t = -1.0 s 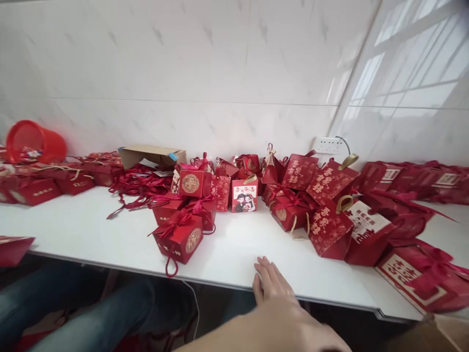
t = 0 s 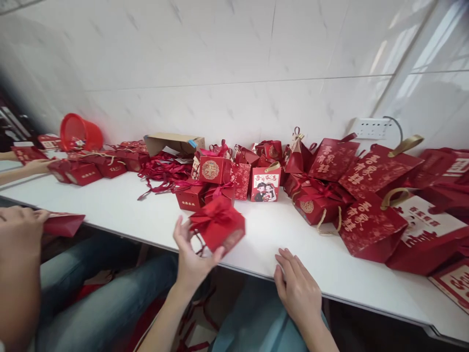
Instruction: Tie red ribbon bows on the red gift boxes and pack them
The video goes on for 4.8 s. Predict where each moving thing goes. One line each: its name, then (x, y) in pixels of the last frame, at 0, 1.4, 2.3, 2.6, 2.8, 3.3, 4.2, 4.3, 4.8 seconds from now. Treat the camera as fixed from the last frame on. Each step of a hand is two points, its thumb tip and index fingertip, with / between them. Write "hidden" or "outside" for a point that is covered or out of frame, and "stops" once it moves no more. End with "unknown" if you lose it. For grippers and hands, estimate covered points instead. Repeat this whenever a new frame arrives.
red gift box with gold emblem and ribbon bow: (219, 228) (275, 255) (275, 249) (275, 250) (276, 250) (275, 252) (279, 259) stops
left hand: (220, 241)/(181, 214) (248, 214)/(243, 213) (244, 221)/(243, 226) (262, 234)/(248, 238) (260, 225)/(251, 236) (259, 233)/(244, 240) (262, 232)/(255, 236) (259, 239)/(258, 229) (262, 226)/(266, 230)
right hand: (277, 264)/(273, 255) (309, 238)/(316, 256) (317, 238)/(317, 243) (290, 239)/(300, 256) (299, 232)/(299, 250) (303, 243)/(311, 258) (279, 226)/(276, 232) (279, 228)/(273, 229) (278, 230)/(273, 228)

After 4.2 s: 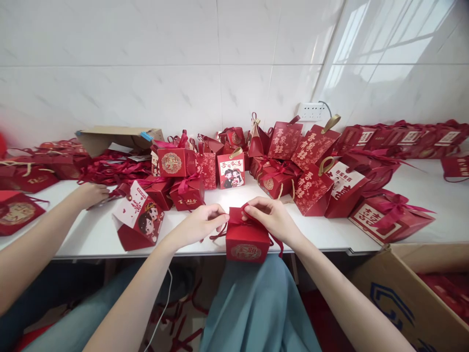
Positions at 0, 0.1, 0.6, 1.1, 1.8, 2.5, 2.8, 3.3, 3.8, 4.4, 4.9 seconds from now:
left hand: (230, 217)/(225, 223) (228, 224)/(227, 216) (229, 211)/(234, 214) (232, 209)/(241, 214) (246, 203)/(249, 204) (244, 219)/(244, 221) (250, 217)/(248, 222) (247, 208)/(245, 223) (243, 208)/(243, 222) (233, 222)/(230, 235) (234, 222)/(230, 236)
right hand: (244, 207)/(242, 214) (245, 210)/(240, 212) (244, 212)/(239, 211) (244, 212)/(240, 209) (245, 216)/(244, 203) (251, 211)/(252, 208) (251, 211)/(252, 210) (258, 209)/(256, 211) (257, 214)/(253, 221) (266, 221)/(265, 227) (254, 219)/(264, 236)

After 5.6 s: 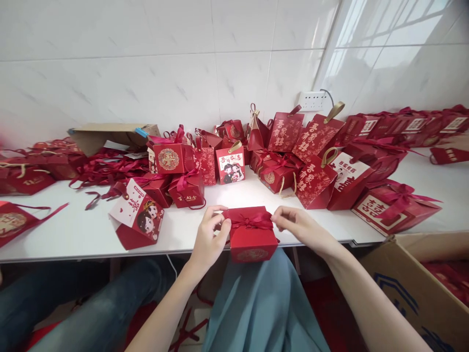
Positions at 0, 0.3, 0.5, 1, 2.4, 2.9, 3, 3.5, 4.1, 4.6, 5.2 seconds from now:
left hand: (228, 218)/(223, 233) (232, 220)/(229, 227) (232, 219)/(229, 226) (233, 223)/(251, 221) (234, 224)/(257, 215) (241, 216)/(256, 213) (239, 214)/(246, 209) (240, 221)/(226, 233) (236, 222)/(223, 232) (237, 213)/(233, 214) (252, 222)/(258, 219)
right hand: (270, 211)/(276, 223) (240, 207)/(242, 210) (235, 214)/(235, 215) (237, 206)/(234, 211) (245, 199)/(249, 199) (255, 220)/(268, 230) (255, 221)/(268, 228) (257, 227)/(269, 231) (267, 220)/(277, 224) (263, 193)/(276, 200) (233, 201)/(244, 207)

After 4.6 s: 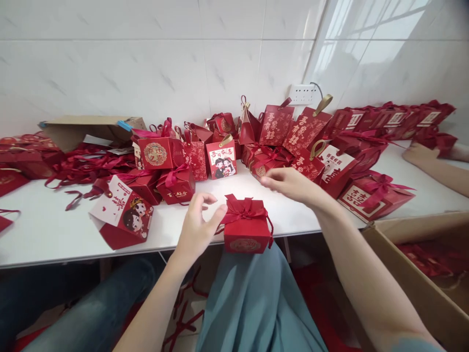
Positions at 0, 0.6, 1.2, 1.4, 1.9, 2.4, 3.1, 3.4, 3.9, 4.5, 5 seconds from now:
red gift box with gold emblem and ribbon bow: (246, 227) (251, 227) (253, 226) (251, 227) (245, 226) (245, 227) (243, 227) (242, 226) (225, 218) (227, 221) (231, 220)
left hand: (228, 208)/(224, 210) (243, 217)/(249, 213) (242, 216)/(250, 213) (242, 216)/(250, 214) (225, 207)/(221, 207) (229, 209)/(216, 225) (226, 210)/(220, 225) (229, 221)/(218, 208) (198, 203)/(201, 203) (218, 202)/(218, 200) (217, 205)/(229, 209)
right hand: (253, 187)/(266, 194) (224, 197)/(236, 202) (242, 175)/(247, 193) (244, 194)/(250, 202) (258, 193)/(275, 209) (253, 210)/(266, 222) (259, 210)/(269, 222) (274, 200)/(271, 210) (284, 208)/(274, 222) (227, 241)/(214, 223) (229, 237)/(219, 234)

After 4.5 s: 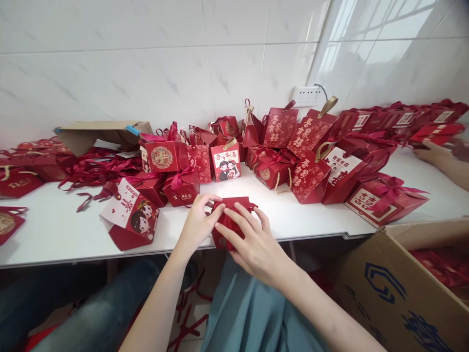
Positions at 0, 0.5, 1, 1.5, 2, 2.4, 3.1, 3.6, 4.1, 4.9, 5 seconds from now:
red gift box with gold emblem and ribbon bow: (232, 223) (235, 222) (236, 222) (236, 223) (235, 223) (234, 223) (235, 223) (234, 222) (241, 228) (245, 228) (246, 228)
left hand: (222, 204)/(222, 202) (222, 207)/(233, 212) (231, 211)/(233, 211) (233, 216)/(234, 212) (217, 199)/(211, 213) (217, 203)/(210, 218) (209, 200)/(207, 217) (218, 205)/(215, 209) (227, 224)/(228, 223) (239, 221)/(243, 224) (241, 221)/(242, 223)
right hand: (232, 244)/(219, 225) (234, 240)/(224, 236) (210, 274)/(208, 270) (252, 235)/(261, 254) (261, 190)/(270, 215) (247, 202)/(255, 214) (263, 216)/(258, 196) (243, 244)/(250, 192) (253, 251)/(255, 196) (231, 268)/(231, 289) (232, 269)/(232, 291)

